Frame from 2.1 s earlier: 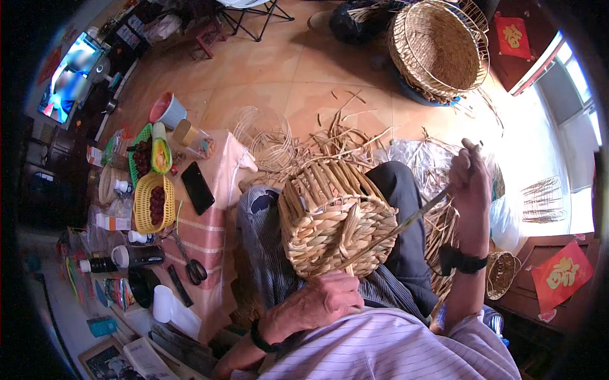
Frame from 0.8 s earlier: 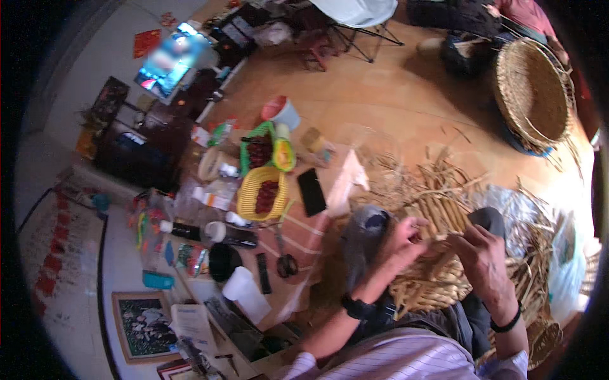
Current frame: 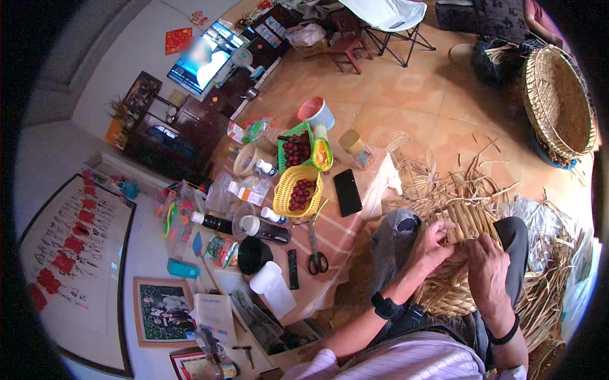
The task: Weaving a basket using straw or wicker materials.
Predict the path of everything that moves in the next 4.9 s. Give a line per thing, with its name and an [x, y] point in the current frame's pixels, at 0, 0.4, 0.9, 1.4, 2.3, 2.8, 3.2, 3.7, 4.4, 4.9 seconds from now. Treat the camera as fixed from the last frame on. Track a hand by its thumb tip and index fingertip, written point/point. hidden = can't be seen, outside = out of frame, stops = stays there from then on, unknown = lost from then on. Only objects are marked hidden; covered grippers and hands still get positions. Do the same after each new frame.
long flat straw strand: [457, 244] [455, 245] [457, 244] [456, 244] [435, 248] [421, 251] [424, 246] [432, 240] [391, 284] [506, 265]
left hand: [455, 246]/[451, 224] [456, 247]/[451, 226] [454, 247]/[451, 225] [453, 248]/[451, 225] [450, 253]/[453, 228] [444, 242]/[447, 237] [443, 241]/[446, 235] [446, 241]/[446, 233] [444, 240]/[448, 237] [428, 254]/[425, 251]
right hand: [473, 256]/[472, 250] [468, 255]/[470, 246] [474, 253]/[473, 244] [471, 257]/[471, 245] [435, 273]/[434, 259] [484, 287]/[491, 280] [473, 280]/[483, 273] [449, 306]/[454, 289] [458, 302]/[454, 289] [554, 252]/[541, 259]

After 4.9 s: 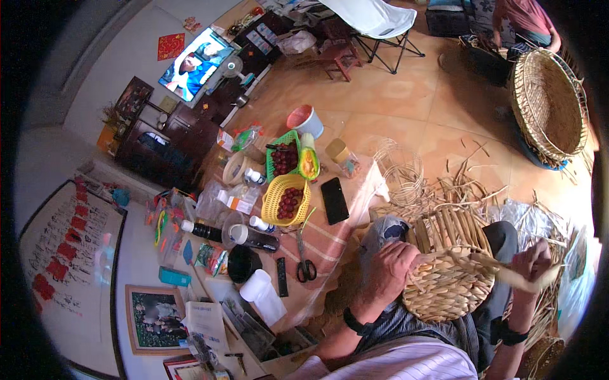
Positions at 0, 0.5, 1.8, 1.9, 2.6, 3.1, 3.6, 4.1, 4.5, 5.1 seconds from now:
long flat straw strand: [495, 269] [381, 252] [405, 261] [406, 260] [437, 258] [418, 258] [432, 259] [411, 256] [426, 256] [424, 256]
left hand: [415, 260]/[412, 257] [328, 242]/[323, 236] [375, 265]/[369, 263] [379, 264]/[373, 259] [435, 263]/[417, 273] [395, 260]/[391, 255] [430, 265]/[417, 265] [380, 255]/[370, 268] [419, 257]/[409, 256] [403, 259]/[402, 254]
right hand: [544, 254]/[531, 261] [487, 277]/[501, 272] [466, 261]/[478, 258] [466, 258]/[477, 257] [457, 253]/[467, 248] [458, 261]/[466, 248] [456, 260]/[459, 248] [449, 268]/[454, 251] [454, 261]/[461, 251] [447, 260]/[459, 246]

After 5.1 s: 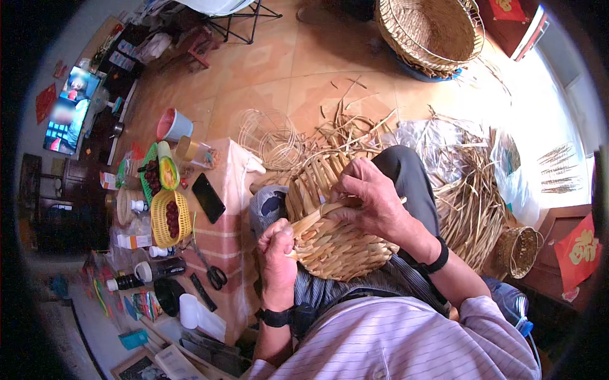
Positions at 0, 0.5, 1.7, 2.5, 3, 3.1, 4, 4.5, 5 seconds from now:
long flat straw strand: [306, 222] [303, 223] [319, 234] [309, 212] [310, 209] [308, 208] [290, 201] [330, 152] [307, 121]
left hand: [287, 232]/[283, 228] [281, 228]/[274, 236] [321, 262]/[297, 271] [298, 214]/[288, 202] [291, 209]/[289, 201] [285, 205]/[282, 197] [296, 213]/[297, 203] [287, 201]/[298, 206] [288, 204]/[293, 194]
right hand: [334, 216]/[342, 197] [341, 206]/[335, 184] [355, 225]/[344, 211] [301, 210]/[301, 208] [300, 193]/[292, 194] [299, 188]/[287, 185] [295, 185]/[289, 178] [393, 107]/[396, 106] [373, 144]/[366, 141]

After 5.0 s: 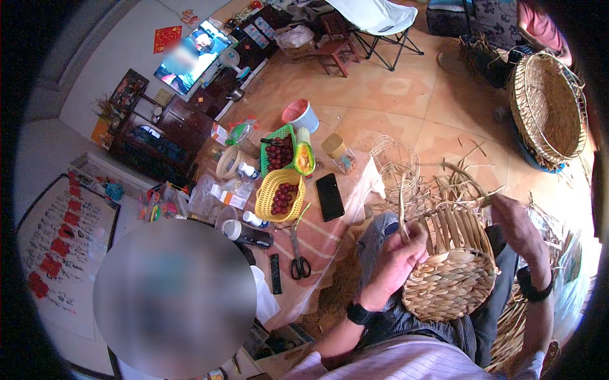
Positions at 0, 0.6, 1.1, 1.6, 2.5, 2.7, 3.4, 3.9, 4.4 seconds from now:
long flat straw strand: [457, 173] [413, 257] [390, 256] [407, 259] [410, 284] [436, 255] [422, 253] [438, 255] [439, 258]
left hand: [418, 235]/[423, 228] [408, 232]/[407, 223] [371, 229]/[357, 215] [411, 230]/[412, 227] [416, 229]/[409, 228] [428, 239]/[424, 240] [425, 261]/[427, 249] [443, 257]/[442, 255] [436, 262]/[437, 260]
right hand: [493, 213]/[489, 209] [446, 234]/[441, 229] [443, 229]/[441, 226] [438, 248]/[439, 233] [446, 294]/[445, 282] [446, 293]/[446, 281] [439, 287]/[438, 269] [446, 285]/[442, 266] [446, 277]/[444, 266]

